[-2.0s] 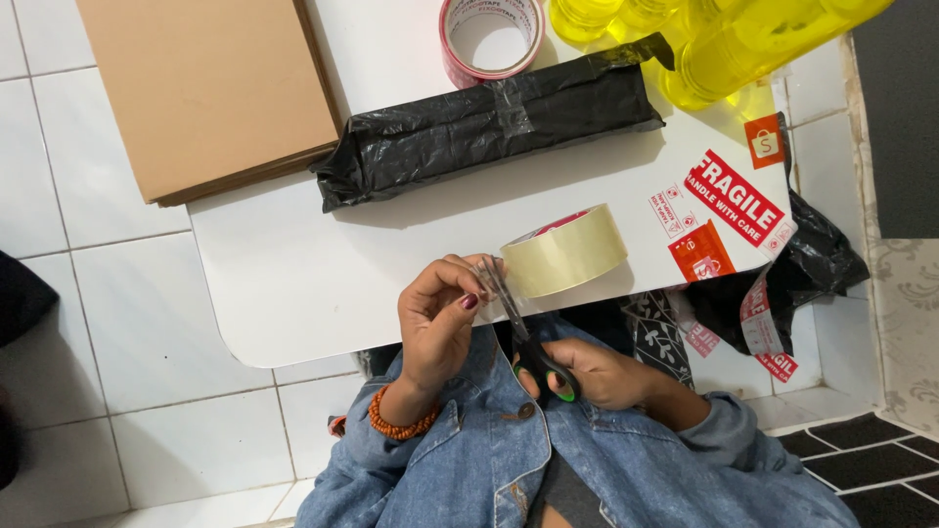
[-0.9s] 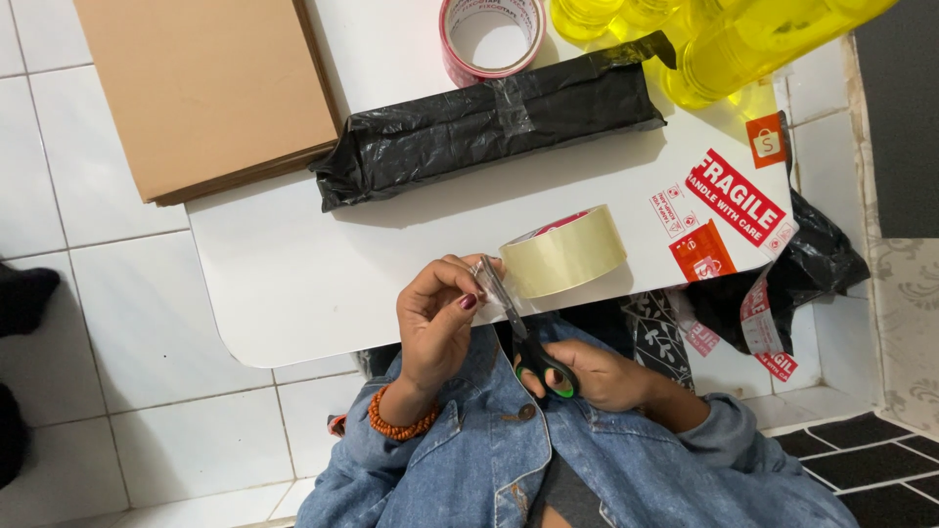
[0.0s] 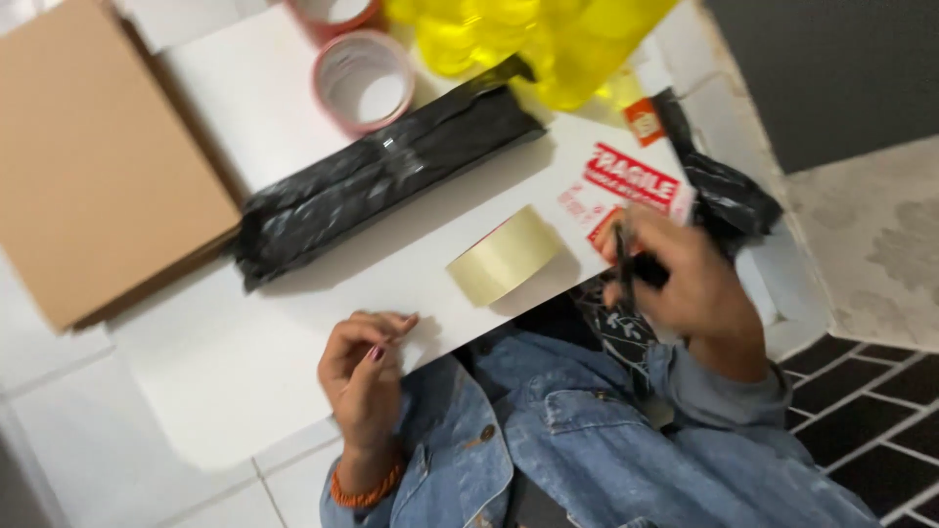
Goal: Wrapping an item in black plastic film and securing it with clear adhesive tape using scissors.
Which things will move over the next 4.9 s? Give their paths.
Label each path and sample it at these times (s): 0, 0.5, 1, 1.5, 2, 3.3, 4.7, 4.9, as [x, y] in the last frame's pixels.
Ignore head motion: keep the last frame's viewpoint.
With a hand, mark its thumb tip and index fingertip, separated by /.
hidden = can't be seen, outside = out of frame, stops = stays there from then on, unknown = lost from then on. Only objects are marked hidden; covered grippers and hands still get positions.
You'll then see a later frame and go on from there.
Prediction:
long package wrapped in black plastic: [389, 176] [389, 176] [389, 176] [389, 176] [389, 176] [389, 176] [364, 207] [350, 262]
clear adhesive tape roll: [505, 255] [505, 255] [505, 255] [558, 210] [639, 116] [641, 102] stops
black and green scissors: [624, 267] [616, 178] stops
short piece of clear tape: [406, 345] [407, 350] [423, 344] [414, 344] [411, 349] [422, 319] [477, 346] [489, 347]
left hand: [382, 351]/[384, 340] [388, 353]/[389, 344] [409, 346]/[406, 336] [397, 350]/[397, 340] [392, 355]/[389, 343] [428, 360]/[410, 308] [374, 249]/[339, 156] [348, 315]/[337, 221]
right hand: [598, 295]/[614, 260] [642, 213]/[665, 190] [574, 300]/[541, 198] [612, 245]/[598, 183] [661, 169]/[691, 112] [437, 319]/[433, 315] [488, 348]/[468, 319] [497, 350]/[474, 317]

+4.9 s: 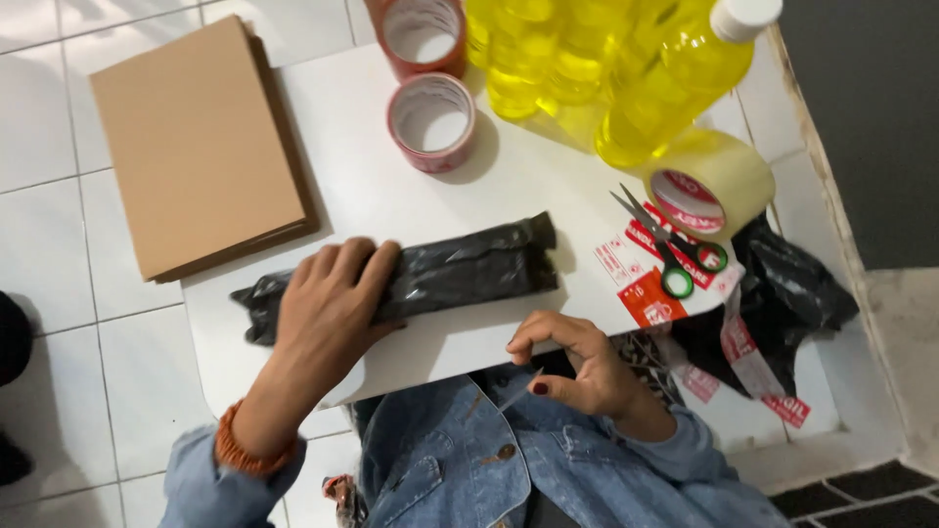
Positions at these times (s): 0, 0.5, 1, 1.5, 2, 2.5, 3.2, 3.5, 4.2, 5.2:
long package wrapped in black plastic: [402, 282] [385, 300] [382, 296] [384, 296] [381, 300] [386, 293] [371, 305] [363, 312] [363, 309] [358, 320]
short piece of clear tape: [521, 384] [552, 374] [603, 325] [598, 325] [581, 328] [573, 315] [552, 271] [524, 286] [515, 309] [517, 318]
left hand: [393, 329]/[395, 245] [470, 338]/[484, 257] [504, 302]/[505, 276] [508, 280]/[502, 294] [512, 284]/[514, 289] [489, 275]/[520, 248] [451, 314]/[493, 293] [466, 328]/[491, 303] [498, 308]/[513, 281] [501, 373]/[494, 314]
right hand: [528, 389]/[510, 351] [568, 378]/[547, 334] [610, 329]/[583, 278] [614, 337]/[581, 269] [597, 336]/[567, 268] [591, 331]/[560, 257] [563, 288]/[578, 238] [543, 303]/[553, 244] [512, 328]/[504, 293] [513, 334]/[515, 275]

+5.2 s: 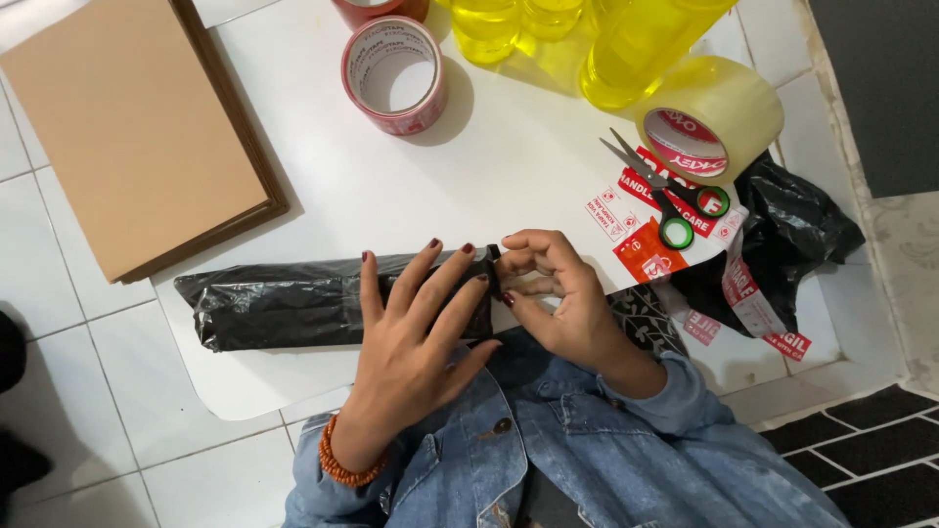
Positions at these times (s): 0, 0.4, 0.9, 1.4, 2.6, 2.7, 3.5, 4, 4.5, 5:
short piece of clear tape: [514, 285] [527, 271] [527, 265] [515, 256] [513, 244] [516, 242] [518, 246] [515, 262] [501, 272] [483, 285]
left hand: [499, 344]/[488, 283] [493, 330]/[497, 288] [499, 313]/[508, 294] [495, 305]/[505, 303] [489, 271]/[508, 248] [493, 257]/[510, 250] [492, 277]/[489, 266] [500, 266]/[508, 234] [503, 268]/[517, 225] [481, 305]/[464, 245]
right hand: [511, 302]/[510, 238] [529, 291]/[525, 234] [526, 280]/[522, 226] [528, 265]/[524, 225] [523, 252]/[525, 206] [523, 251]/[523, 203] [534, 251]/[531, 191] [516, 267]/[506, 204] [491, 278]/[484, 209] [502, 302]/[493, 221]

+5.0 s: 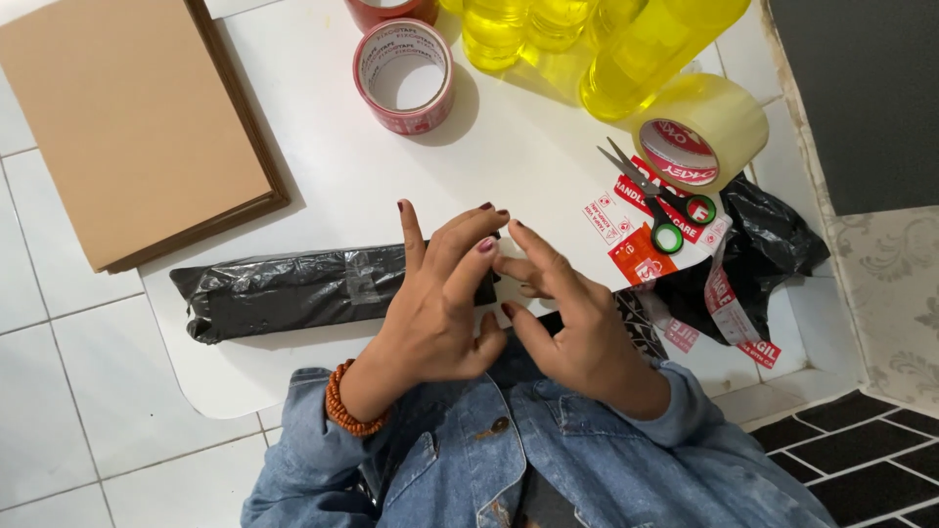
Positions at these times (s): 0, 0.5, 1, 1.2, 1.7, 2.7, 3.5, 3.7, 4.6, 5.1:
long package wrapped in black plastic: [345, 286] [344, 283] [346, 281] [345, 281] [343, 285] [405, 226] [438, 216] [433, 223] [397, 238] [397, 238]
clear adhesive tape roll: [700, 133] [700, 133] [700, 133] [700, 133] [700, 133] [700, 133] [700, 133] [722, 142] [531, 309] [526, 309]
short piece of clear tape: [497, 282] [485, 286] [486, 277] [485, 275] [482, 271] hidden hidden hidden hidden hidden
left hand: [489, 304]/[496, 236] [473, 306]/[468, 254] [479, 319]/[450, 269] [484, 315]/[447, 269] [274, 343]/[185, 362] [362, 366]/[340, 333] [379, 339]/[362, 337] [350, 349]/[327, 338] [484, 343]/[476, 326] [478, 324]/[477, 338]
right hand: [513, 300]/[513, 220] [509, 336]/[482, 297] [482, 324]/[479, 262] [477, 315]/[472, 255] [468, 326]/[477, 244] [458, 258]/[430, 210] [747, 178]/[766, 167] [727, 179]/[801, 110] [558, 321]/[543, 286] [555, 321]/[540, 282]

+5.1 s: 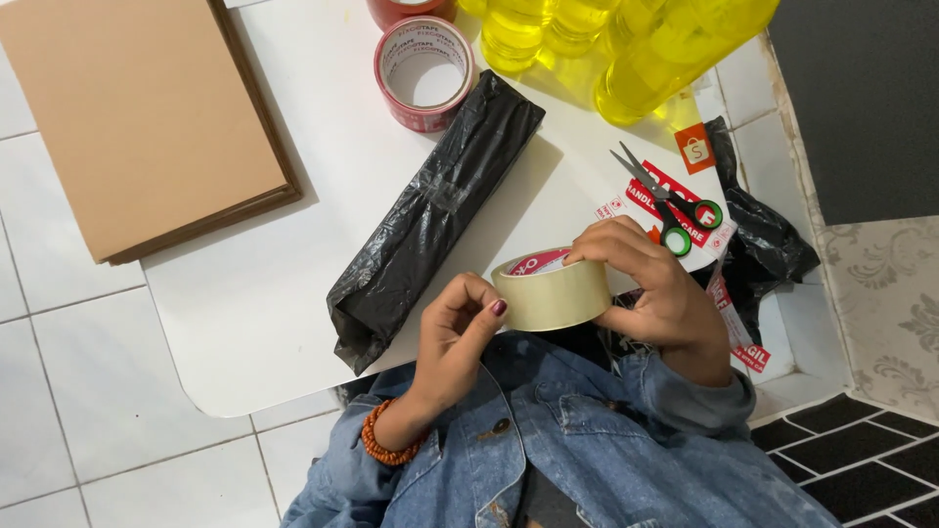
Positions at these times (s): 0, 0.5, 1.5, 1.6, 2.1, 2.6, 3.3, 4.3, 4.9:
clear adhesive tape roll: [552, 290] [556, 286] [548, 280] [550, 279] [554, 263] [543, 228] stops
black and green scissors: [663, 198] [663, 198] [674, 200] [677, 202] [775, 201] [597, 350] [562, 349] [543, 311] [546, 310]
short piece of clear tape: hidden [497, 311] [493, 312] [494, 310] [500, 293] [492, 267] stops
left hand: [505, 303]/[502, 318] [499, 296]/[498, 313] [485, 307]/[495, 308] [485, 309]/[495, 308] [490, 290]/[499, 290] [484, 262]/[490, 269] [480, 264]/[486, 272] stops
right hand: [576, 305]/[566, 265] [581, 298]/[572, 250] [693, 239]/[711, 228] [698, 243]/[710, 232] [768, 247]/[749, 230] [608, 406]/[582, 370] [585, 392]/[565, 370] [566, 356]/[554, 356] [569, 349]/[561, 355]

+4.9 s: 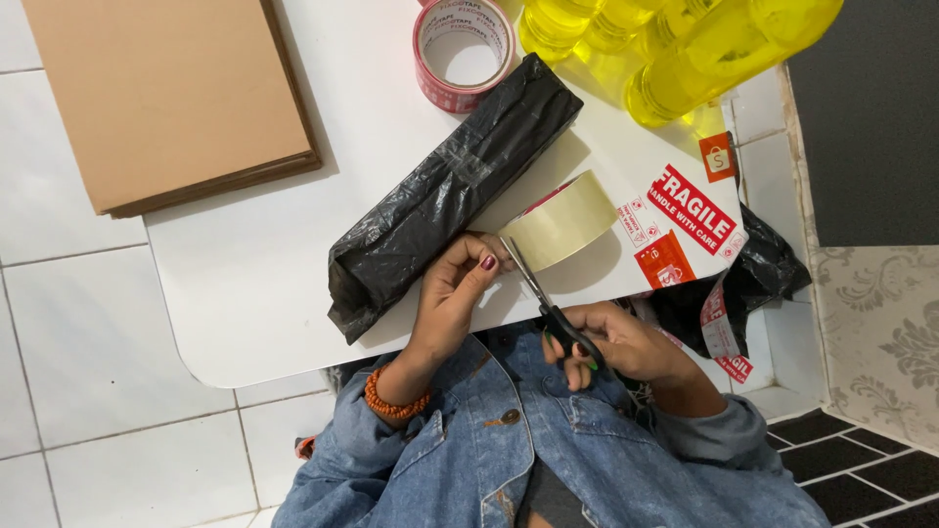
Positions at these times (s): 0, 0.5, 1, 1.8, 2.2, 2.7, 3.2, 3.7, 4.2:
black and green scissors: [549, 309] [550, 311] [551, 308] [550, 306] [546, 300] [547, 298] [686, 232] [656, 222] [659, 219]
short piece of clear tape: [503, 261] [505, 264] [504, 262] [505, 264] [505, 264] [507, 264] [499, 278] [507, 283] [506, 307]
left hand: [492, 257]/[494, 270] [491, 260]/[495, 270] [491, 257]/[496, 268] [492, 260]/[495, 270] [492, 262]/[496, 273] [494, 262]/[497, 272] [485, 277]/[489, 279] [493, 281]/[495, 283] [499, 300]/[507, 308]
right hand: [571, 350]/[558, 356] [569, 352]/[559, 359] [569, 349]/[562, 358] [569, 346]/[566, 355] [568, 339]/[564, 348] [563, 335]/[565, 347] [671, 272]/[667, 271] [675, 250]/[691, 222] [496, 311]/[509, 299]

